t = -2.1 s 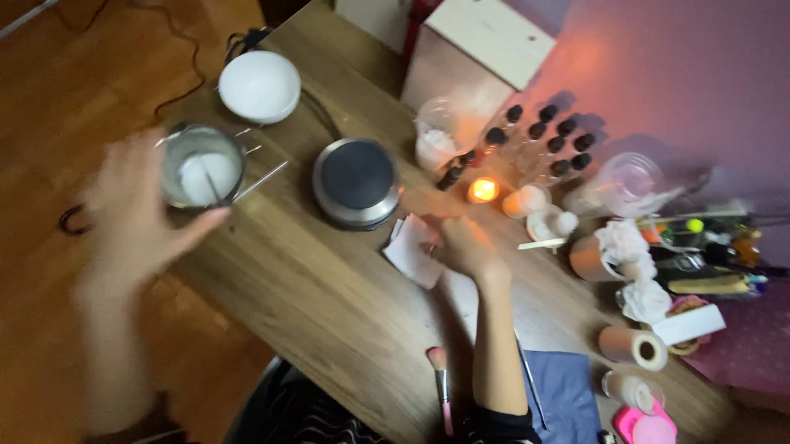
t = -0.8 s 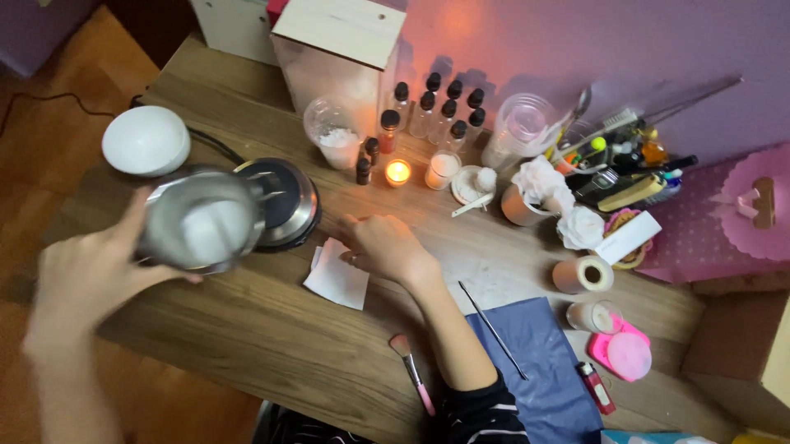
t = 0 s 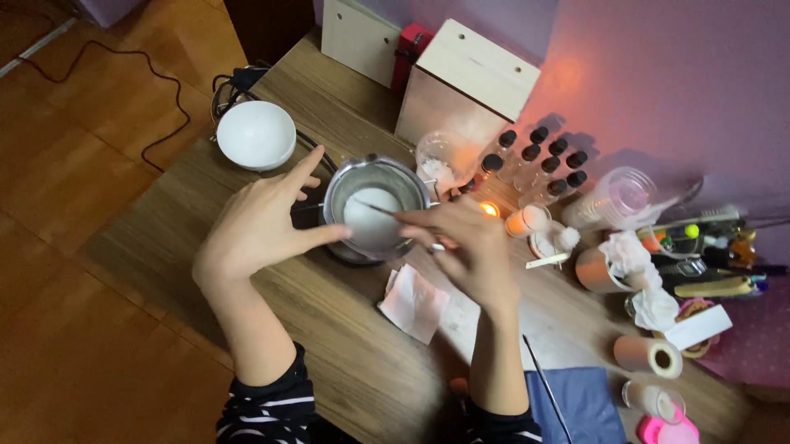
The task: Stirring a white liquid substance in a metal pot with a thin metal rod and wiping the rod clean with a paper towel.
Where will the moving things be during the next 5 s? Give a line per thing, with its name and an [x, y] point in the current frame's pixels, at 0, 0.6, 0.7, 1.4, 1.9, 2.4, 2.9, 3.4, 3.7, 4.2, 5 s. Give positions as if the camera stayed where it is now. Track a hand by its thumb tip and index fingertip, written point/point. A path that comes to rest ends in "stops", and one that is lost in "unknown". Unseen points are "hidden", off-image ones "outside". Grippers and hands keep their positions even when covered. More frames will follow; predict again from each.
thin metal rod with needle tip: [396, 215] [415, 200] [411, 201] [414, 213] [424, 211] [424, 210] [427, 209] [430, 212] [430, 213] [427, 213] [436, 207]
left hand: [344, 239]/[319, 150] [318, 217]/[307, 192] [322, 213]/[313, 192] [339, 345]/[346, 327] [378, 281]/[301, 229] [383, 280]/[304, 229] [372, 278]/[290, 234] [374, 274]/[292, 229] [379, 274]/[295, 228] [382, 277]/[303, 229] [386, 279]/[299, 230]
right hand: [402, 234]/[394, 223] [434, 195]/[418, 204] [431, 196]/[416, 206] [438, 203]/[426, 213] [439, 194]/[428, 212] [447, 197]/[432, 212] [451, 194]/[436, 210] [455, 198]/[440, 212] [455, 198]/[437, 212] [450, 197]/[436, 211] [457, 194]/[440, 208]

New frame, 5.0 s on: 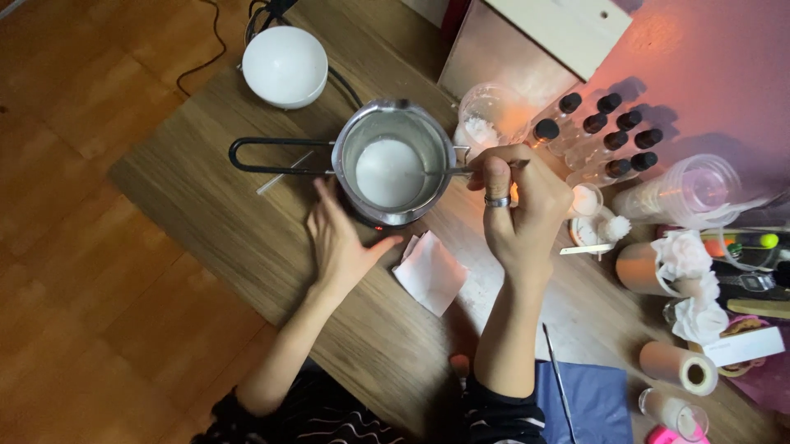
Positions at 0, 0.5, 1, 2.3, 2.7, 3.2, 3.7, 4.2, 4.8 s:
thin metal rod with needle tip: [469, 170] [451, 174] [431, 162] [500, 187] [498, 191] [500, 198] [575, 181] [589, 170] [540, 231]
white paper towel: [431, 271] [431, 271] [431, 271] [431, 271] [431, 271] [431, 271] [431, 271] [430, 275] [506, 205]
left hand: [403, 243]/[316, 179] [339, 123]/[330, 146] [337, 141]/[314, 152] [380, 170]/[387, 180] [382, 179]/[375, 191] [405, 189]/[395, 200] [417, 215]/[409, 180] [411, 281]/[391, 279] [431, 238]/[450, 217]
right hand: [496, 157]/[473, 171] [482, 171]/[468, 179] [455, 164]/[442, 174] [590, 173]/[560, 191] [594, 179]/[566, 195] [591, 186]/[565, 200] [649, 194]/[609, 195] [720, 243]/[675, 225] [664, 244]/[611, 236]

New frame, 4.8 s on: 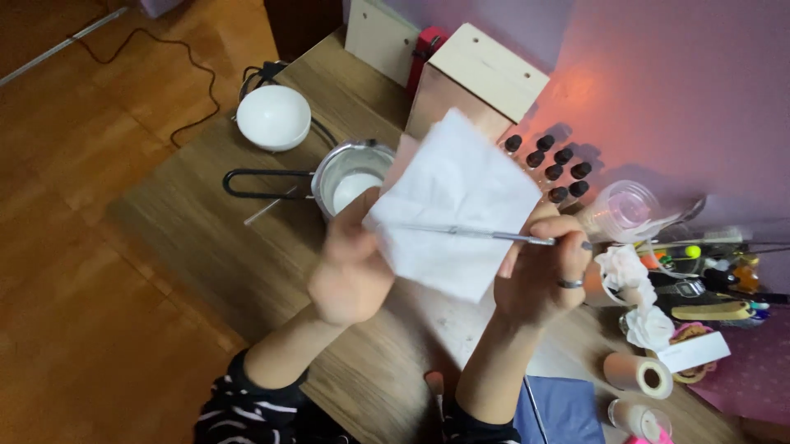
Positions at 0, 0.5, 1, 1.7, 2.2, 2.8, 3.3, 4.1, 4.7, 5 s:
thin metal rod with needle tip: [488, 234] [453, 200] [434, 207] [433, 219] [418, 218] [401, 224] [410, 225] [421, 240] [436, 241] [461, 226]
white paper towel: [452, 207] [415, 159] [418, 167] [433, 171] [396, 143] [375, 151] [390, 158] [383, 167] [368, 168] [392, 155]
left hand: [391, 231]/[407, 216] [411, 180]/[415, 161] [419, 184]/[429, 179] [420, 187]/[418, 193] [389, 163]/[391, 186] [369, 158]/[386, 181] [376, 164]/[383, 192] [371, 182]/[360, 210] [365, 190]/[364, 197] [371, 173]/[374, 192]
right hand: [583, 237]/[541, 233] [463, 217]/[465, 200] [426, 217]/[428, 234] [424, 230]/[416, 243] [411, 229]/[419, 246] [399, 252]/[399, 256] [425, 255]/[401, 253] [436, 273]/[433, 260] [459, 258]/[459, 249] [474, 227]/[480, 228]

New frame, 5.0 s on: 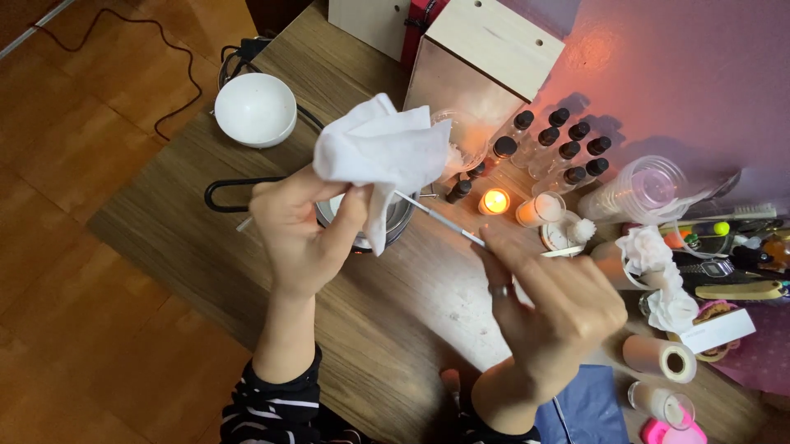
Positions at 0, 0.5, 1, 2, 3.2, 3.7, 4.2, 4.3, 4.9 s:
thin metal rod with needle tip: [465, 233] [470, 238] [460, 239] [439, 249] [468, 243] [461, 249] [456, 244] [456, 239] [459, 215]
white paper towel: [381, 154] [387, 170] [387, 163] [376, 178] [456, 240] [453, 245] [445, 234] [445, 221] [417, 212]
left hand: [358, 180]/[364, 200] [379, 198]/[362, 222] [398, 192]/[389, 157] [373, 196]/[353, 219] [444, 247]/[467, 237] [438, 251]/[459, 246] [433, 246]/[444, 220] [402, 234]/[442, 197] [452, 194]/[473, 185]
right hand: [480, 234]/[488, 235] [509, 241]/[511, 240] [491, 258]/[483, 263] [464, 272]/[449, 278] [499, 269]/[471, 284] [484, 267]/[470, 282] [471, 258]/[469, 261] [474, 248]/[470, 250] [469, 230]/[470, 239]

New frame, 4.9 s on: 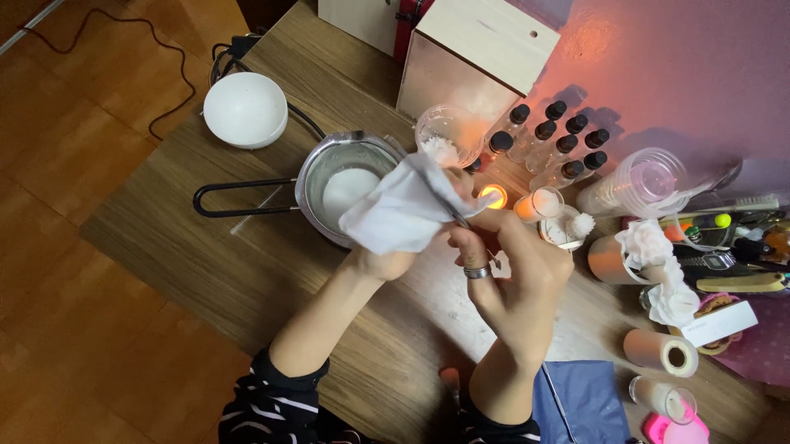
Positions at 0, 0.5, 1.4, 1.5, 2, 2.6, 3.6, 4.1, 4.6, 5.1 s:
thin metal rod with needle tip: [451, 210] [382, 185] [388, 217] [389, 214] [393, 203] [412, 203] [471, 173] [467, 191] [403, 206] [397, 207]
white paper towel: [409, 207] [423, 235] [303, 170] [378, 186] [329, 160] [329, 173] [404, 340] [400, 314] stops
left hand: [443, 188]/[465, 179] [454, 234]/[442, 248] [333, 179]/[351, 178] [385, 173]/[395, 188] [342, 151]/[309, 101] [336, 181]/[379, 170] [445, 338]/[408, 309] [378, 299]/[382, 286] [387, 225]/[391, 213] [392, 200]/[398, 216]
right hand: [461, 225]/[462, 234] [453, 223]/[448, 245] [400, 235]/[393, 229] [416, 232]/[407, 247] [427, 226]/[407, 261] [431, 217]/[422, 239] [490, 202]/[498, 209] [493, 285]/[470, 196] [481, 322]/[407, 224] [422, 263]/[370, 242]

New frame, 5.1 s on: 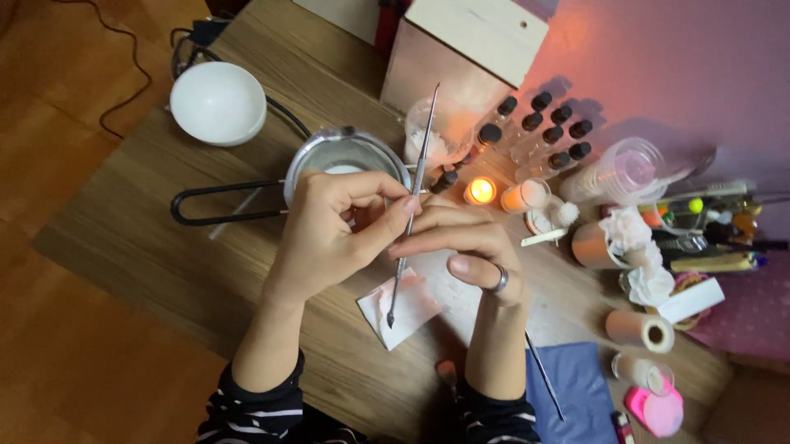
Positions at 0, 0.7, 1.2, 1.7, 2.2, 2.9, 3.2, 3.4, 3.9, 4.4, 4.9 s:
thin metal rod with needle tip: [412, 207] [510, 281] [461, 269] [440, 280] [417, 293] stops
metal rod with flat spatula ends: [543, 374] [543, 374] [537, 358] [600, 255] [525, 201] [518, 203] [520, 203] [522, 203] [506, 193] [407, 181] [398, 179]
left hand: [412, 201]/[419, 218] [469, 307]/[452, 308] [434, 273]/[433, 280] [516, 283]/[516, 286] [424, 269]/[419, 302] [410, 278]/[423, 290] [413, 272]/[428, 284] [412, 273]/[428, 283] [389, 223]/[397, 208] [308, 180]/[279, 142] [296, 178]/[280, 192]
right hand: [453, 268]/[390, 246] [599, 303]/[602, 304] [536, 372]/[544, 369] [588, 281]/[574, 229] [515, 217]/[514, 196] [513, 217]/[516, 206] [515, 217]/[520, 207] [512, 220]/[518, 213] [486, 201]/[486, 197] [386, 181]/[385, 181] [382, 176]/[378, 174]

